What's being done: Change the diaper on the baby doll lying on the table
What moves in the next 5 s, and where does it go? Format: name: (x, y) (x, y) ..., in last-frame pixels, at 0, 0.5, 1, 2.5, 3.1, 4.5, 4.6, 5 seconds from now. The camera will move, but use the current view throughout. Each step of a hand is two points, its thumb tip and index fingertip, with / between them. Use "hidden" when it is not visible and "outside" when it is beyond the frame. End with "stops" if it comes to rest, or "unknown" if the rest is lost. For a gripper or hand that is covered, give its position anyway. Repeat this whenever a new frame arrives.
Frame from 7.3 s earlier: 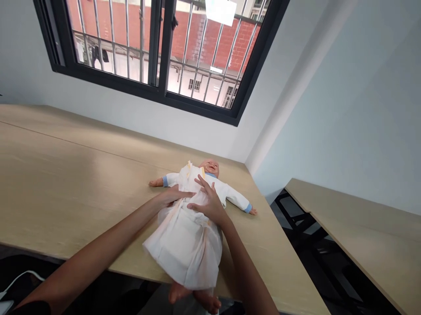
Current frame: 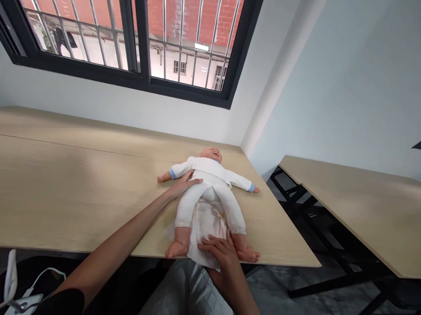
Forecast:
white disposable diaper: (209, 227) (212, 208) (213, 189) (215, 188) (215, 187) (215, 184) (211, 183) (209, 187)
right hand: (210, 265)/(196, 249) (225, 226)/(214, 216) (214, 164)/(214, 165) (226, 185)/(227, 187) (225, 185)/(228, 186) (244, 179)/(243, 179) (248, 177)/(248, 178) (245, 178)/(246, 178)

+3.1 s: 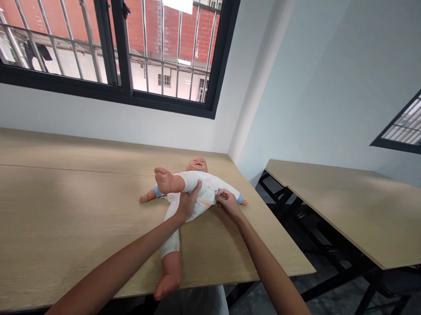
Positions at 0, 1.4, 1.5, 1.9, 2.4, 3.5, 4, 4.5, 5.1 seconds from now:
right hand: (214, 197)/(217, 197) (233, 189)/(232, 189) (236, 187)/(236, 187) (233, 187)/(235, 187) (220, 191)/(217, 190) (216, 191)/(218, 188) (219, 189)/(220, 187) (217, 196)/(218, 187) (221, 193)/(215, 195)

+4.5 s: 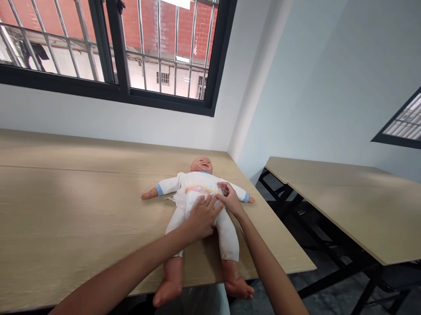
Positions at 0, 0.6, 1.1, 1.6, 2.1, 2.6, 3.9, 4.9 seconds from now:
white disposable diaper: (199, 201) (198, 201) (204, 209) stops
left hand: (211, 227)/(221, 206) (215, 237)/(227, 211) (201, 194)/(209, 193) (168, 204)/(170, 203) (172, 186)/(173, 189) (174, 181)/(176, 185) (187, 187)/(183, 188) (186, 190)/(183, 188)
right hand: (216, 195)/(218, 186) (221, 191)/(214, 194) (231, 185)/(225, 187) (234, 183)/(228, 187) (180, 194)/(179, 189) (185, 194)/(181, 190) (191, 178)/(191, 180) (191, 178)/(191, 180)

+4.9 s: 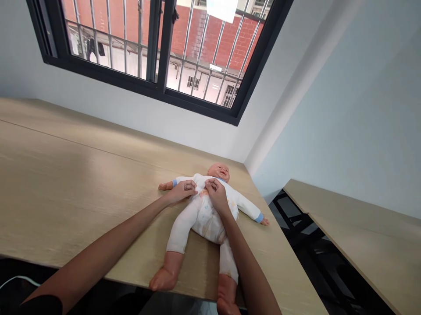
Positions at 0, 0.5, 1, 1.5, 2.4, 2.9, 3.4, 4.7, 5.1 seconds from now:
right hand: (206, 182)/(206, 184) (206, 182)/(205, 183) (203, 186)/(203, 181) stops

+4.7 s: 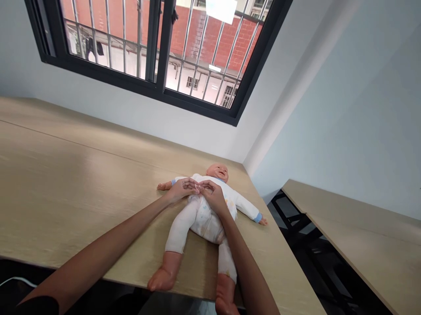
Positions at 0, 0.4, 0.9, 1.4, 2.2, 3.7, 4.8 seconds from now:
left hand: (200, 194)/(198, 188) (199, 189)/(198, 185) (199, 187)/(197, 182) (199, 189)/(198, 184) (200, 188)/(198, 185) (204, 199)/(206, 189) (195, 186)/(196, 193)
right hand: (198, 187)/(197, 186) (200, 186)/(201, 181) (196, 190)/(198, 182) (198, 187)/(199, 182) (198, 187)/(199, 188) (210, 186)/(216, 177) (247, 196)/(242, 201)

